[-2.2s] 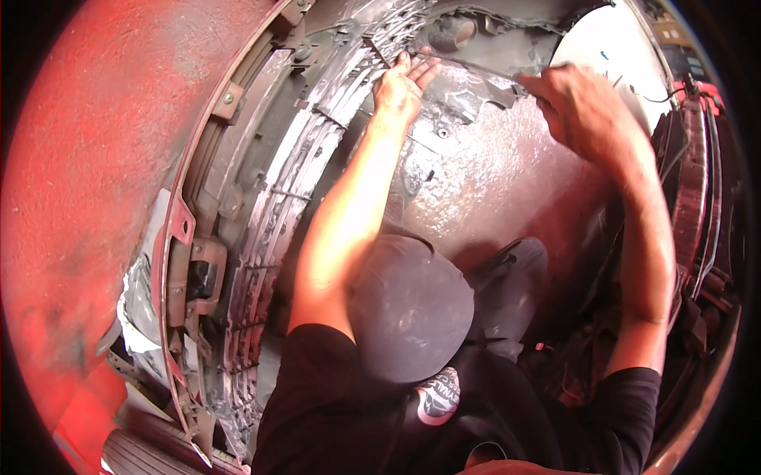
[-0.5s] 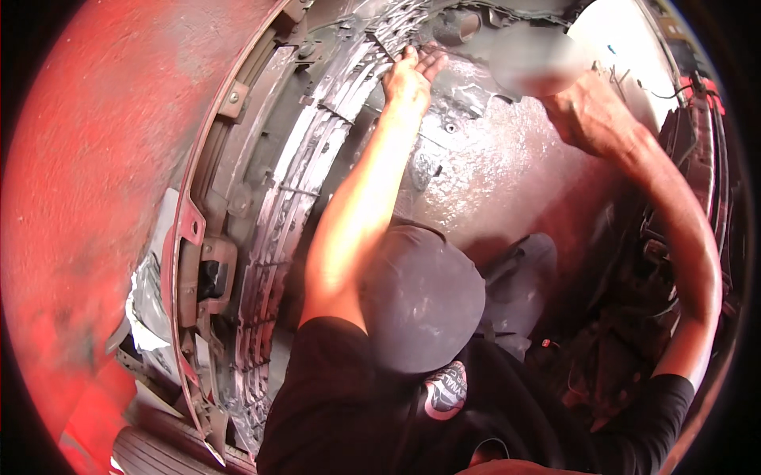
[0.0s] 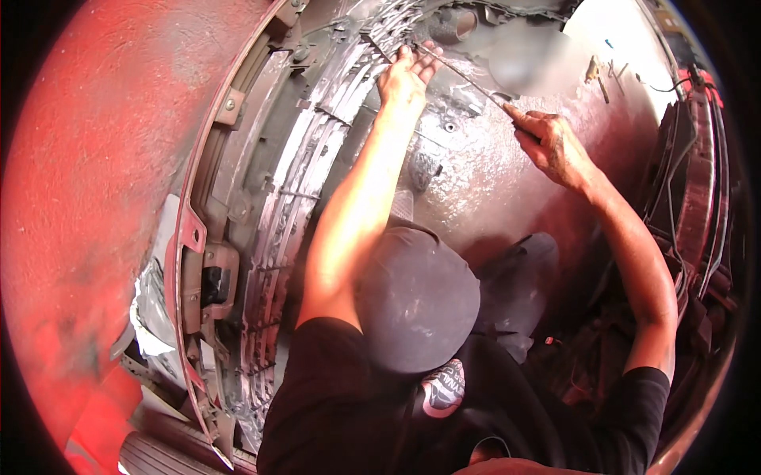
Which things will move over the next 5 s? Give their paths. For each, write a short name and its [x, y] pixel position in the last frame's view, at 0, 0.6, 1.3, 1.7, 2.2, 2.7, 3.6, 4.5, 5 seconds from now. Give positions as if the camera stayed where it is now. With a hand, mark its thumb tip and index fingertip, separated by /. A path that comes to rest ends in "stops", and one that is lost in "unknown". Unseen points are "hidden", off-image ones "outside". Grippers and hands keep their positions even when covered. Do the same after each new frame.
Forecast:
long thin metal tool with dark handle: [495, 100] [510, 80] [524, 84] [495, 55] [497, 87] [468, 119] [475, 118] [515, 89] [483, 110]
left hand: [402, 50]/[410, 50] [401, 48]/[408, 49] [406, 50]/[411, 49] [406, 49]/[412, 50] [411, 51]/[413, 48] [410, 52]/[417, 48] [409, 50]/[415, 47] [420, 53]/[428, 50] [411, 51]/[415, 46]
right hand: [525, 135]/[505, 108] [550, 104]/[526, 83] [552, 103]/[529, 81] [547, 72]/[524, 55] [524, 111]/[516, 97] [485, 161]/[480, 128] [489, 151]/[485, 122] [543, 113]/[528, 89] [504, 143]/[498, 115]

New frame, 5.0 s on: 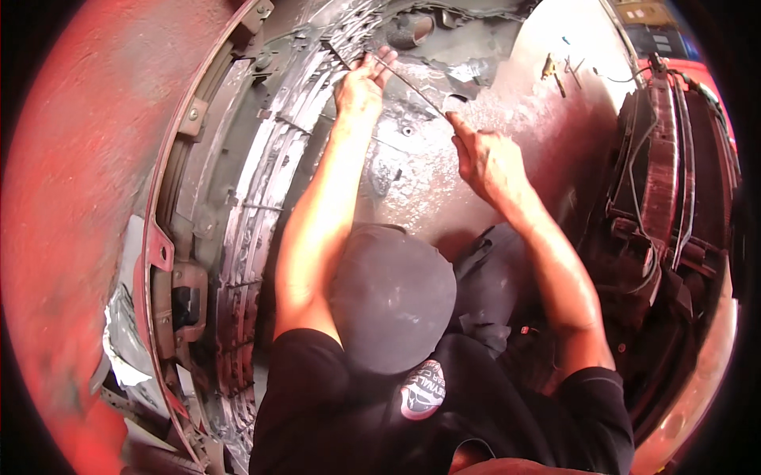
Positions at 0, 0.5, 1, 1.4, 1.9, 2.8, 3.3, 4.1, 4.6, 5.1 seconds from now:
long thin metal tool with dark handle: [440, 112] [411, 131] [458, 116] [459, 114] [434, 100] [466, 84] [491, 95] [459, 112] [408, 57] [404, 47]
right hand: [462, 142]/[455, 116] [427, 154]/[426, 140] [481, 153]/[471, 124] [482, 147]/[467, 117] [458, 149]/[457, 141] [500, 107]/[470, 80] [513, 124]/[495, 94] [483, 138]/[477, 116] [387, 58]/[391, 53] [378, 51]/[379, 51]

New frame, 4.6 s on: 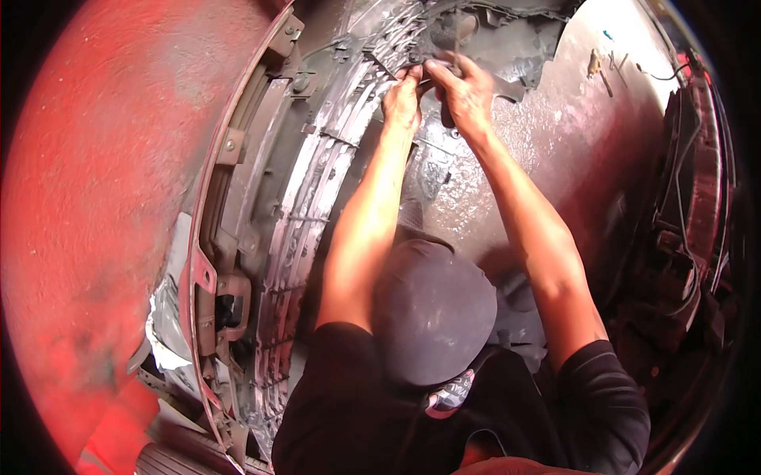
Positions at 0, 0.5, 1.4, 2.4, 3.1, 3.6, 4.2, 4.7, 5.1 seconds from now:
long thin metal tool with dark handle: [453, 62] [448, 51] [481, 133] [481, 132] [460, 145] [472, 134] [488, 121] [452, 134] [496, 142]
left hand: [417, 67]/[423, 62] [418, 65]/[422, 61] [409, 67]/[419, 63] [412, 62]/[422, 60] [411, 66]/[421, 65] [412, 60]/[424, 57] [406, 63]/[419, 58] [399, 61]/[414, 58] [412, 68]/[423, 63]
right hand: [431, 64]/[435, 58] [422, 56]/[423, 56] [493, 154]/[482, 126] [488, 147]/[473, 119] [462, 165]/[457, 136] [478, 142]/[461, 115] [493, 124]/[473, 102] [457, 143]/[446, 122] [499, 140]/[503, 129]

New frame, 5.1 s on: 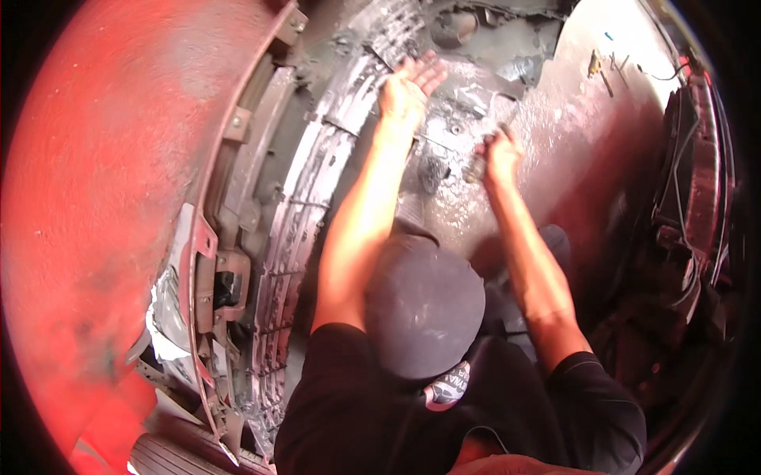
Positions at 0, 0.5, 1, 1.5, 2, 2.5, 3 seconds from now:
long thin metal tool with dark handle: [491, 137] [477, 117] [487, 105] [501, 75] [497, 63] [493, 44] [454, 30]
left hand: [408, 64]/[419, 60] [404, 57]/[417, 54] [405, 59]/[413, 57] [408, 56]/[418, 55] [407, 58]/[414, 60] [414, 60]/[420, 60] [386, 69]/[394, 67]
right hand: [494, 133]/[497, 124] [487, 135]/[475, 113] [499, 117]/[485, 98] [515, 74]/[498, 67] [513, 74]/[504, 74] [519, 48]/[498, 41] [477, 21]/[456, 22]

